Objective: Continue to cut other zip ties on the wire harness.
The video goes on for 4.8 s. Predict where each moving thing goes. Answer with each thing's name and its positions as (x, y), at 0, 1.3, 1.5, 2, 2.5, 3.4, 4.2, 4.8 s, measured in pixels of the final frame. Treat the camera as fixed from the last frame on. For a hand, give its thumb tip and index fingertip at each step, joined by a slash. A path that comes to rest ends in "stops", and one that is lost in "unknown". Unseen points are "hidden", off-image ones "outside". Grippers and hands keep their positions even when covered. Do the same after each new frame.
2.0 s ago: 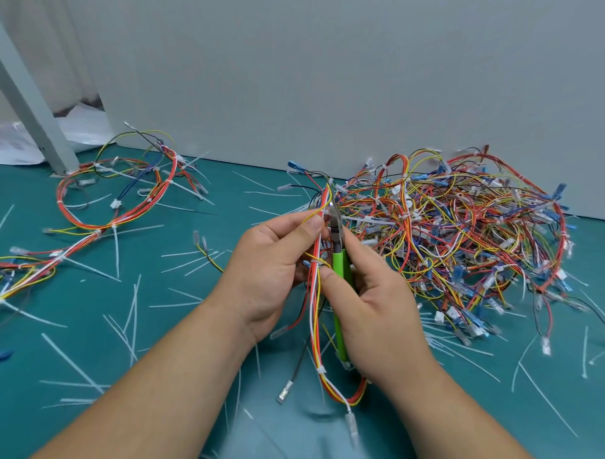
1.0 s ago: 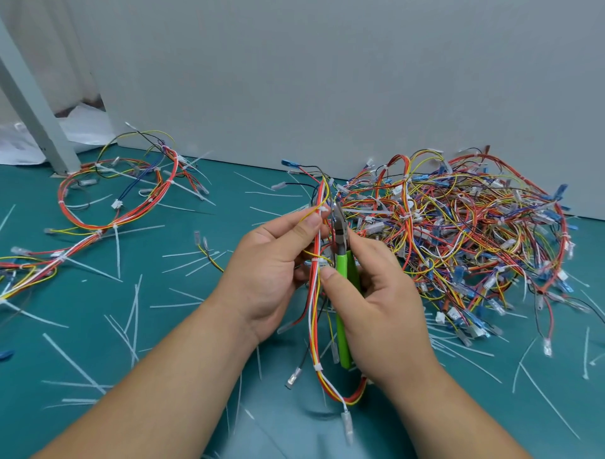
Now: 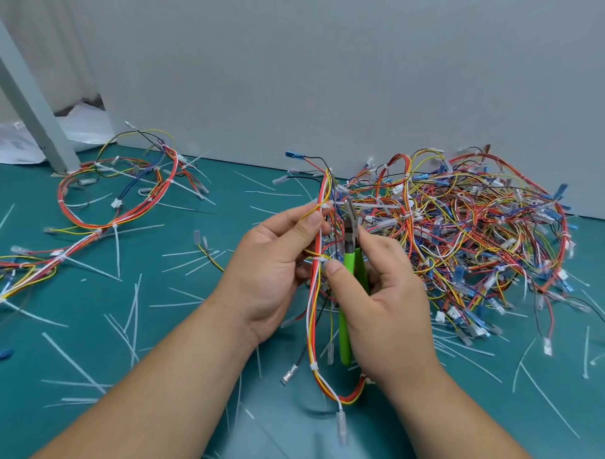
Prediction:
green-handled wire cutters: (351, 267) (357, 269) (354, 269) (348, 271) (349, 270) (335, 278) (349, 267) (346, 270)
red, yellow and white wire harness: (315, 274) (320, 279) (312, 281) (300, 282) (288, 284) (287, 286) (297, 293) (293, 290)
left hand: (323, 218)/(337, 208) (326, 225)/(329, 213) (327, 229)/(331, 220) (316, 214)/(324, 222) (311, 222)/(312, 215) (311, 219)/(299, 217) (329, 233)/(320, 226) (320, 226)/(312, 224)
right hand: (329, 265)/(336, 224) (340, 259)/(339, 229) (335, 263)/(333, 226) (328, 268)/(331, 226) (330, 267)/(334, 225) (314, 277)/(333, 228) (333, 262)/(339, 223) (324, 265)/(335, 225)

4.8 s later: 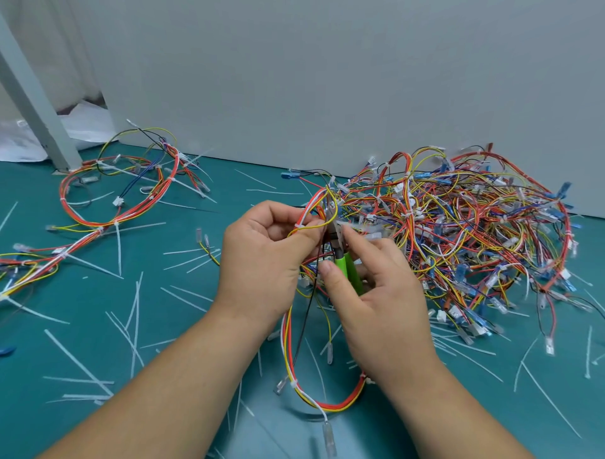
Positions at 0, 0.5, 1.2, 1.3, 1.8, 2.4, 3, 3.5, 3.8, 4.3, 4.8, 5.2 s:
green-handled wire cutters: (347, 269) (351, 269) (345, 269) (346, 269) (347, 268) (347, 261) (365, 272) (364, 273) (367, 272) (355, 276) (385, 258) (353, 267)
red, yellow and white wire harness: (294, 289) (293, 289) (292, 290) (290, 290) (292, 287) (288, 287) (311, 278) (307, 286) (307, 283) (309, 276) (305, 272) (295, 267)
left hand: (321, 225)/(313, 222) (323, 222)/(314, 220) (317, 220)/(303, 217) (316, 219)/(303, 215) (319, 222)/(303, 219) (319, 217)/(304, 209) (299, 197)/(311, 208) (333, 238)/(344, 226) (328, 228)/(340, 221) (315, 220)/(332, 210) (309, 219)/(318, 207) (295, 215)/(305, 201)
right hand: (325, 264)/(336, 223) (328, 264)/(339, 227) (321, 269)/(340, 224) (323, 268)/(341, 224) (324, 266)/(340, 223) (324, 261)/(319, 239) (356, 245)/(351, 247) (349, 243)/(335, 236) (354, 267)/(328, 231) (342, 258)/(322, 235) (367, 270)/(330, 238) (358, 323)/(306, 260)

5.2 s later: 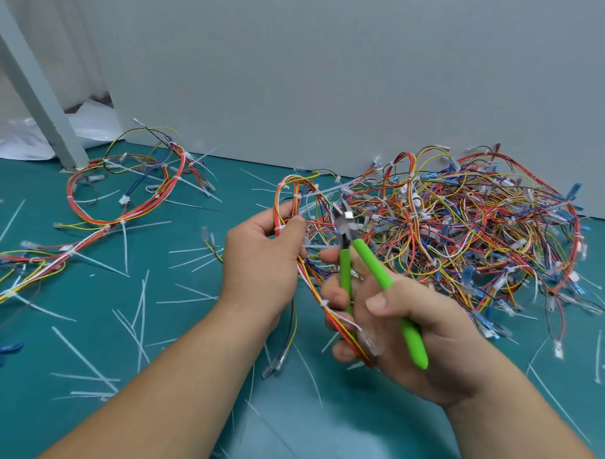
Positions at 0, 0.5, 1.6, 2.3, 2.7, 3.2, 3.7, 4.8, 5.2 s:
green-handled wire cutters: (361, 268) (352, 265) (346, 263) (342, 263) (346, 262) (350, 258) (396, 246) (377, 263) (374, 265)
red, yellow and white wire harness: (302, 267) (307, 277) (320, 283) (320, 284) (320, 285) (317, 282) (307, 273) (316, 288) (322, 292)
left hand: (302, 214)/(312, 201) (309, 217)/(312, 208) (336, 221)/(353, 205) (333, 222)/(348, 208) (335, 223)/(351, 208) (326, 223)/(340, 213) (309, 217)/(314, 200) (333, 231)/(345, 213) (346, 236)/(360, 224)
right hand: (367, 324)/(313, 260) (344, 282)/(312, 262) (332, 272)/(328, 299) (330, 270)/(328, 298) (333, 266)/(324, 290) (339, 260)/(326, 290) (392, 241)/(359, 228) (379, 236)/(330, 259) (361, 240)/(332, 261)

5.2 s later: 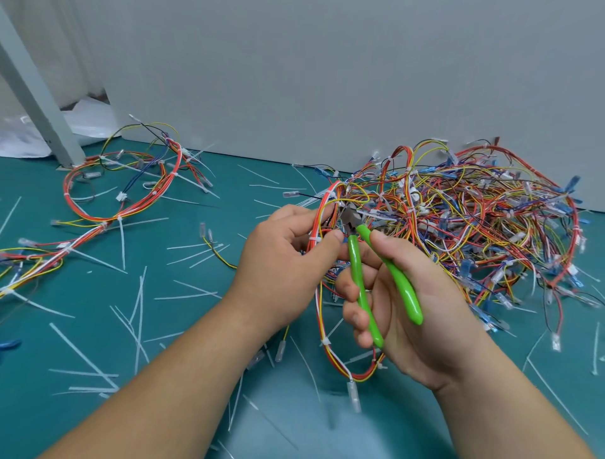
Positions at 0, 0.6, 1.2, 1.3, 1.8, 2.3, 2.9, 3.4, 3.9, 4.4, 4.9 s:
green-handled wire cutters: (371, 258) (352, 263) (370, 249) (370, 248) (366, 246) (363, 247) (363, 248) (395, 240) (362, 251) (342, 257) (343, 257)
red, yellow and white wire harness: (319, 286) (322, 286) (315, 281) (316, 281) (309, 277) (304, 272) (290, 280) (296, 287) (295, 277) stops
left hand: (342, 230)/(356, 217) (341, 230)/(351, 230) (330, 225)/(346, 206) (326, 231)/(344, 212) (327, 215)/(326, 239) (304, 220)/(313, 219) (319, 224)/(317, 235) (327, 235)/(320, 228) (316, 213)/(327, 216) (311, 209)/(320, 202) (317, 213)/(328, 207)
right hand: (357, 233)/(328, 255) (341, 251)/(331, 278) (358, 243)/(334, 242) (359, 243)/(335, 238) (358, 248)/(332, 229) (351, 256)/(327, 233) (352, 257)/(332, 235) (419, 234)/(338, 212) (346, 262)/(334, 235) (315, 278)/(324, 242) (319, 271)/(322, 252)

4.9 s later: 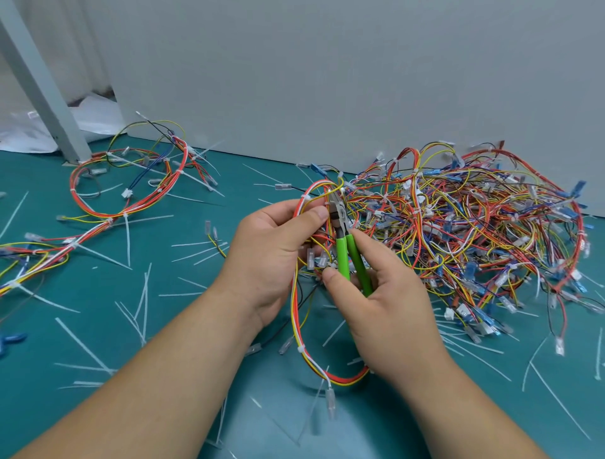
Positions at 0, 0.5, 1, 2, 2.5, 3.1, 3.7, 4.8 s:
green-handled wire cutters: (349, 257) (348, 259) (357, 255) (436, 234) (387, 252) (399, 248) (415, 242) (361, 267)
red, yellow and white wire harness: (296, 276) (292, 275) (292, 273) (358, 284) (314, 293) (305, 300) (287, 286) (307, 300)
left hand: (323, 213)/(334, 207) (318, 208)/(324, 200) (314, 209)/(319, 201) (301, 184)/(328, 219) (346, 233)/(354, 228) (325, 207)/(330, 211) (292, 196)/(305, 189) (317, 224)/(346, 203)
right hand: (324, 271)/(328, 251) (326, 273)/(334, 259) (335, 263)/(335, 256) (450, 238)/(387, 200) (383, 274)/(339, 227) (394, 265)/(352, 213) (424, 244)/(363, 205) (354, 293)/(314, 235)

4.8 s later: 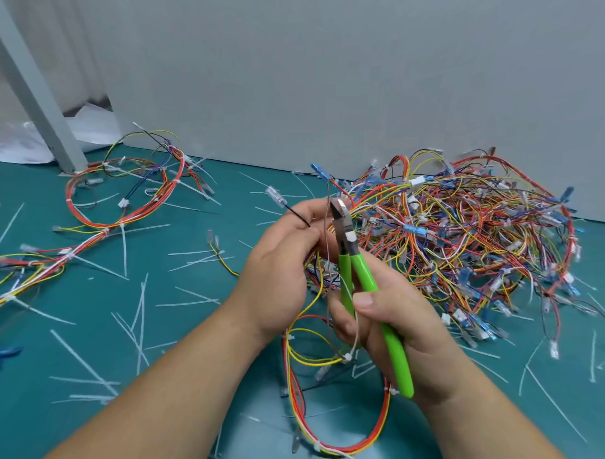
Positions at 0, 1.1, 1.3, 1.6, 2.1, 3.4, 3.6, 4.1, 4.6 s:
green-handled wire cutters: (357, 275) (453, 49) (464, 29) (491, 20) (421, 97) (315, 275) (317, 275) (331, 273) (341, 267)
red, yellow and white wire harness: (304, 309) (302, 165) (302, 154) (323, 133) (267, 151) (264, 191) (264, 186) (269, 186) (275, 185)
left hand: (313, 232)/(342, 211) (284, 170)/(321, 194) (313, 195)/(317, 193) (296, 187)/(336, 205) (299, 203)/(301, 190) (279, 191)/(283, 185) (290, 190)/(292, 183) (311, 201)/(306, 197) (317, 205)/(317, 196)
right hand: (351, 301)/(310, 244) (461, 37)/(389, 45) (477, 11)/(396, 24) outside/(432, 10) (431, 75)/(368, 79) (289, 286)/(288, 243) (294, 286)/(297, 237) (309, 280)/(313, 251) (326, 273)/(317, 245)

